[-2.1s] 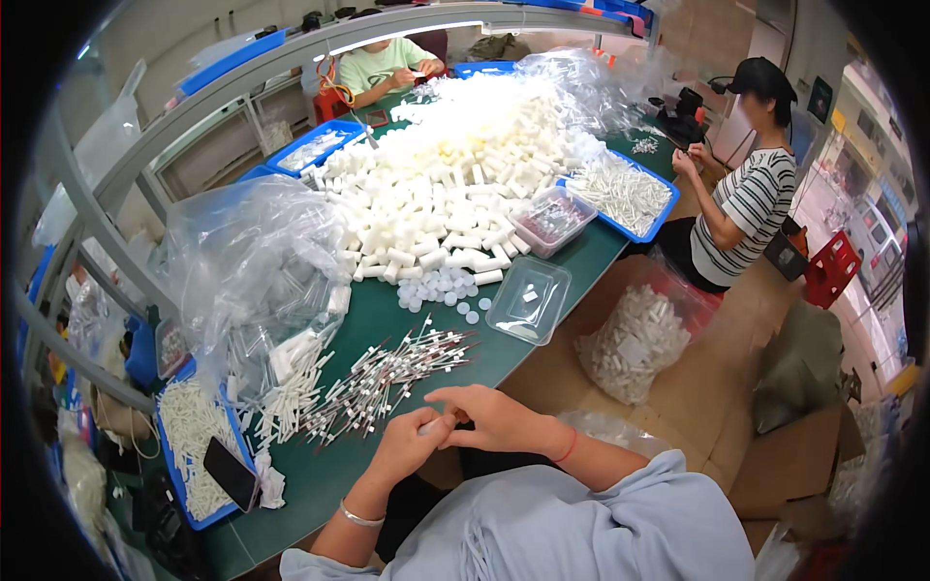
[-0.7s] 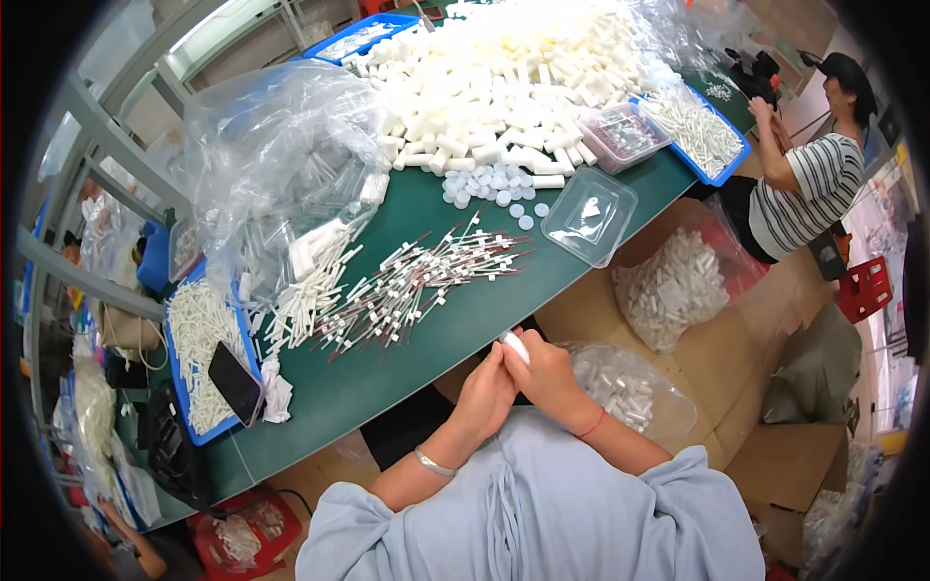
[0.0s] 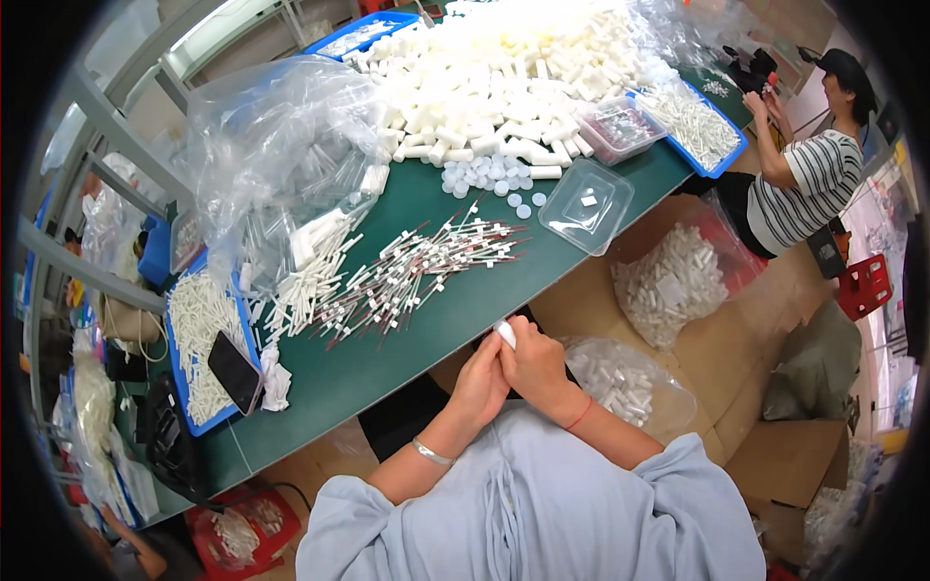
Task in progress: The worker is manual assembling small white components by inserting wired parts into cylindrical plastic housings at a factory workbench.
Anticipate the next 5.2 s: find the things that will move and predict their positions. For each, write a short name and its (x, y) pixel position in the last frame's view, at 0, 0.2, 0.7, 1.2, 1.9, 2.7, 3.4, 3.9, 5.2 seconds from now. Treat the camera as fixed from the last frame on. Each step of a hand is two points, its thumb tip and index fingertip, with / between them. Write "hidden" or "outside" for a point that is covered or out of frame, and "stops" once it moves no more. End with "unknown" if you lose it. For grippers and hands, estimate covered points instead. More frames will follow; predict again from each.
white cylinder in clear housing: (506, 333) (514, 335) (515, 351) (573, 381) hidden hidden hidden hidden hidden
bunch of red-wired white parts: (411, 270) (411, 270) (411, 270) (411, 270) (411, 270) (411, 270) (405, 258) (423, 245) (427, 241)
left hand: (494, 335)/(513, 320) (490, 333)/(511, 321) (496, 333)/(522, 334) (553, 379)/(563, 378) (368, 326)/(337, 298) (342, 325)/(320, 294) (306, 319)/(302, 306) (297, 314)/(293, 305) (316, 315)/(312, 312)
right hand: (502, 339)/(511, 334) (501, 333)/(511, 335) (526, 376)/(528, 326) (570, 404)/(580, 356) (507, 331)/(495, 280) (429, 265)/(414, 226) (354, 328)/(340, 310) (344, 312)/(339, 307) (381, 297)/(371, 293)

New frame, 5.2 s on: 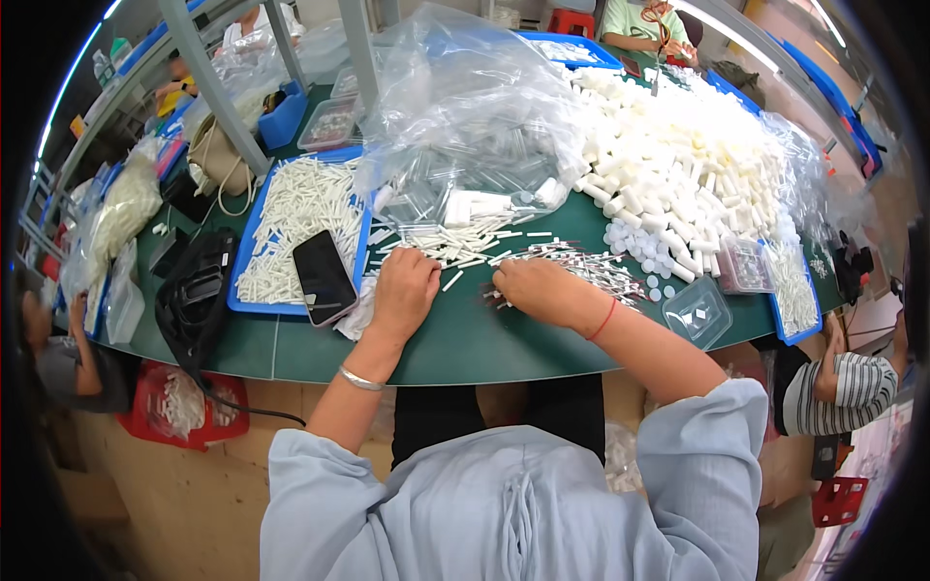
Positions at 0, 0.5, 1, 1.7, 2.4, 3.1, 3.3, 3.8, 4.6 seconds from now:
bunch of red-wired white parts: (567, 270) (538, 262) (577, 270) (577, 270) (577, 270) (577, 270) (577, 270) (577, 270) (588, 274)
small wired part: hidden hidden (637, 286) (562, 310) (618, 298) (598, 321) (587, 341) (590, 356) (618, 319)
thin white sleeve tube: hidden hidden hidden hidden hidden (584, 315) (581, 340) (592, 357) (629, 326)
left hand: (435, 274)/(435, 269) (436, 273)/(436, 268) (434, 271)/(433, 267) (554, 320)/(556, 317) (535, 231)/(534, 230) (575, 318)/(579, 309) (573, 338)/(577, 328) (576, 358)/(576, 352) (611, 304)/(615, 262)
right hand: (510, 295)/(504, 286) (535, 256)/(532, 247) (639, 252)/(646, 250) (567, 318)/(562, 309) (620, 302)/(615, 296) (602, 330)/(605, 319) (589, 347)/(597, 326) (592, 362)/(598, 353) (642, 333)/(646, 331)

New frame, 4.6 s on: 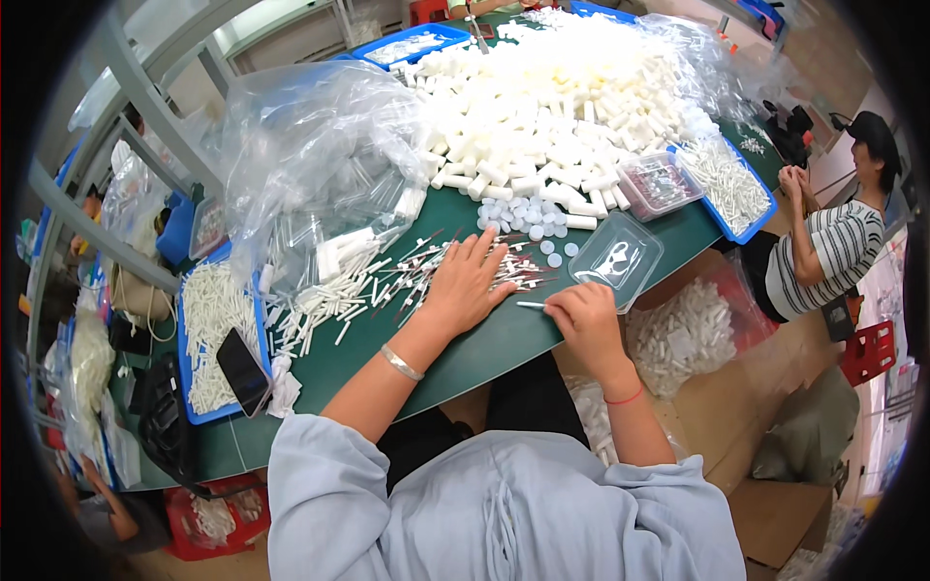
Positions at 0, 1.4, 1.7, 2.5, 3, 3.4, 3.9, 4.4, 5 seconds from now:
bunch of red-wired white parts: (472, 270) (444, 281) stops
small wired part: (520, 304) (497, 310) (499, 322) (492, 352) (494, 353) (503, 345) (529, 307) (533, 283) hidden
thin white sleeve tube: (535, 305) (532, 306) (534, 329) (528, 358) (520, 352) (526, 342) (564, 301) (558, 284) hidden
round translucent cap: hidden (464, 328) (470, 333) (470, 336) (487, 352) (497, 346) (535, 306) (548, 296) (510, 310)
white foam cylinder: hidden hidden hidden hidden hidden hidden hidden (479, 176) (493, 327)
left hand: (513, 287)/(501, 244) (454, 324)/(469, 312) (452, 333)/(474, 321) (461, 340)/(470, 321) (480, 355)/(485, 341) (495, 355)/(490, 336) (467, 215)/(467, 200) (483, 199)/(483, 191) (480, 323)/(494, 310)
right hand: (552, 307)/(556, 304) (513, 314)/(509, 303) (506, 336)/(509, 320) (505, 358)/(506, 349) (500, 359)/(501, 349) (507, 347)/(503, 338) (543, 304)/(541, 301) (557, 292)/(545, 290) (510, 320)/(508, 303)

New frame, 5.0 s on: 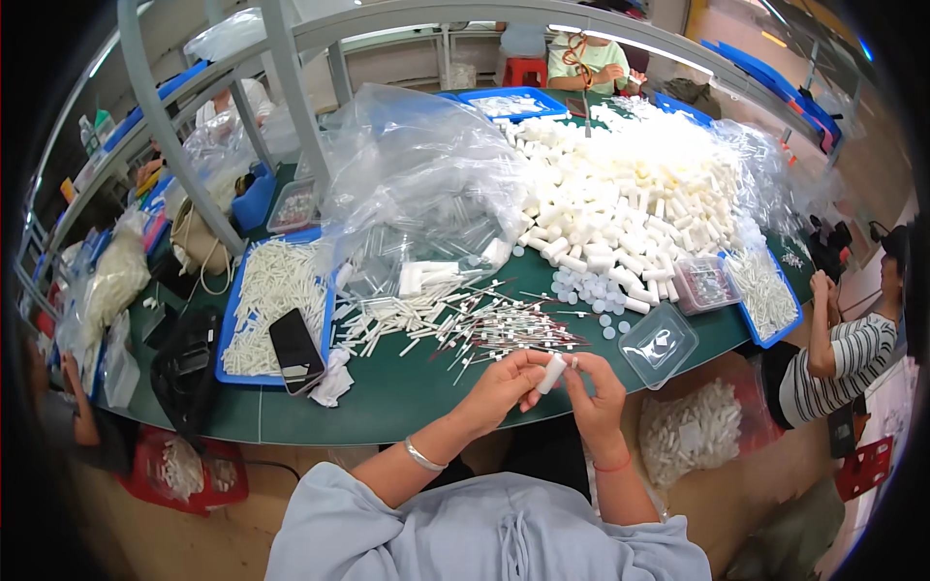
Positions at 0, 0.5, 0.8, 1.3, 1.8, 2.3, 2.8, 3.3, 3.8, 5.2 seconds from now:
white foam cylinder: (551, 375) (532, 383) (519, 392) (521, 390) (531, 383) (553, 361) (547, 377) (544, 405) (539, 423) (561, 434)
clear plastic tube housing: hidden hidden hidden hidden hidden hidden (524, 369) (532, 401) (535, 423) (559, 431)
left hand: (542, 369)/(554, 361) (531, 382)/(540, 374) (516, 390)/(522, 373) (520, 374)/(518, 348) (399, 246)/(399, 246) (440, 276)/(440, 259) (527, 374)/(530, 361) (529, 405)/(529, 402) (554, 426)/(536, 435) (540, 428)/(563, 424)
right hand: (568, 372)/(571, 356) (550, 388)/(551, 377) (545, 396)/(538, 383) (524, 399)/(520, 375) (535, 393)/(536, 374) (554, 372)/(557, 353) (553, 389)/(553, 369) (547, 416)/(547, 399) (546, 438)/(552, 410) (553, 434)/(557, 433)

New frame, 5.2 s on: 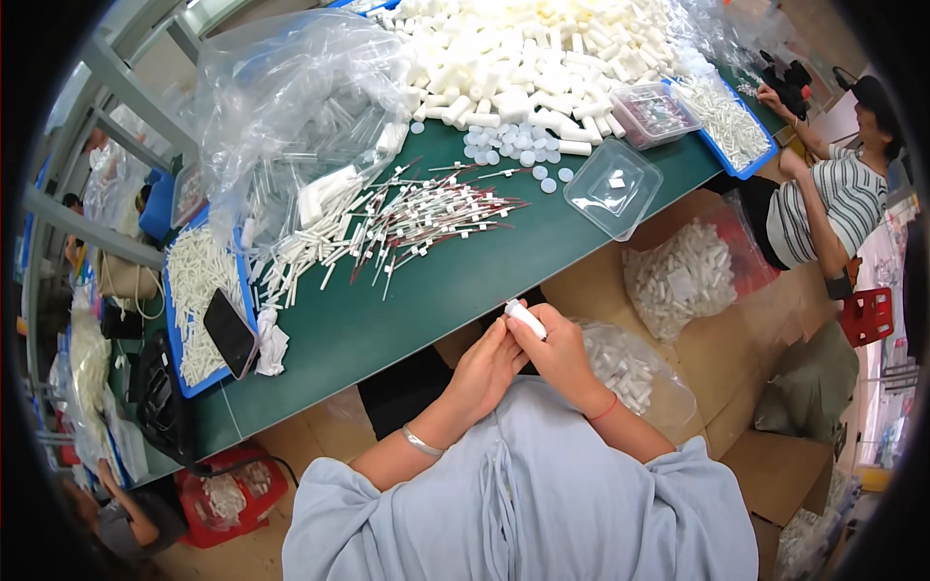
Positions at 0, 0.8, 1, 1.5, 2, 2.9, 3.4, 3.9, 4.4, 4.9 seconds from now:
white foam cylinder: (526, 320) (520, 317) (524, 317) (517, 317) (520, 319) (542, 364) hidden hidden hidden hidden
clear plastic tube housing: (523, 317) (519, 315) (522, 314) (515, 314) (518, 314) (542, 364) hidden hidden hidden hidden
left hand: (499, 319)/(527, 305) (501, 314)/(529, 303) (500, 315)/(523, 302) (506, 309)/(525, 302) (518, 314)/(527, 318) (537, 346)/(554, 355) (415, 269)/(409, 249) (352, 213)/(350, 214) (362, 206)/(359, 198) (389, 221)/(392, 214)
right hand: (515, 322)/(521, 319) (508, 319)/(522, 314) (514, 312)/(518, 324) (526, 299)/(520, 331) (533, 299)/(515, 332) (540, 387)/(545, 337) (627, 397)/(647, 366) (537, 203)/(533, 193) (460, 165)/(461, 166) (452, 180)/(454, 176)

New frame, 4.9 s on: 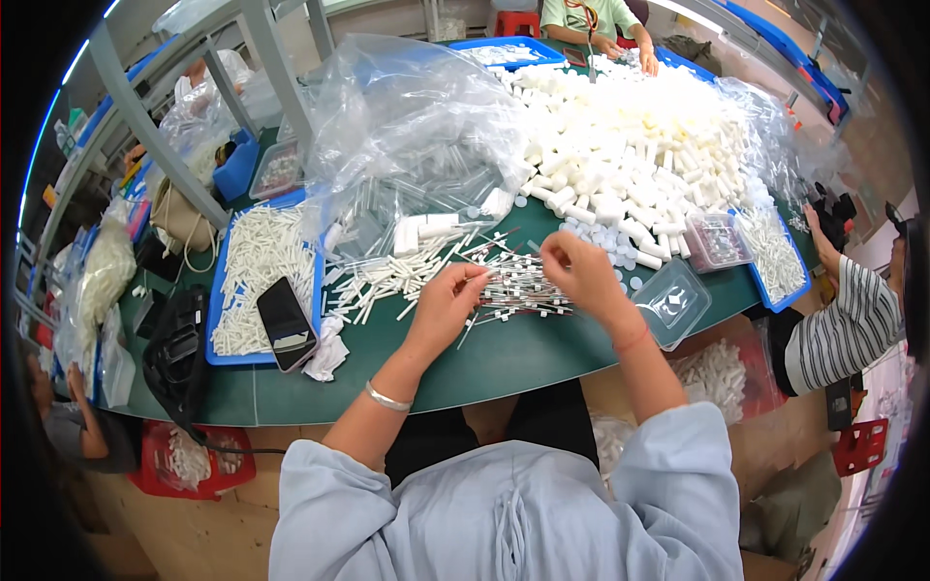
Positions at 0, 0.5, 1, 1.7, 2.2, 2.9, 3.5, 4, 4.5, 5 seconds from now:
thin white sleeve tube: (485, 273) (511, 303) (526, 323) (565, 351) (606, 307) (630, 299) (621, 326) (606, 324) (647, 304) (639, 291)
small wired part: (539, 257) (530, 306) (535, 325) (571, 350) (595, 300) (602, 290) (593, 314) (582, 321) (616, 301) (614, 299)
round translucent cap: hidden hidden hidden hidden hidden (576, 285) (569, 306) (575, 322) (621, 302) (625, 300)
left hand: (481, 279)/(484, 273) (505, 307)/(513, 298) (518, 329)/(520, 320) (559, 351)/(555, 343) (581, 260)/(573, 250) (572, 289)/(573, 277) (564, 307)/(570, 294) (575, 326)/(575, 315) (585, 225)/(590, 215) (572, 236)/(568, 227)
right hand: (547, 261)/(549, 258) (543, 310)/(546, 304) (546, 330)/(544, 319) (569, 354)/(570, 324) (618, 317)/(622, 311) (611, 297)/(611, 286) (601, 325)/(607, 314) (586, 324)/(585, 317) (631, 300)/(627, 297) (635, 296)/(627, 290)

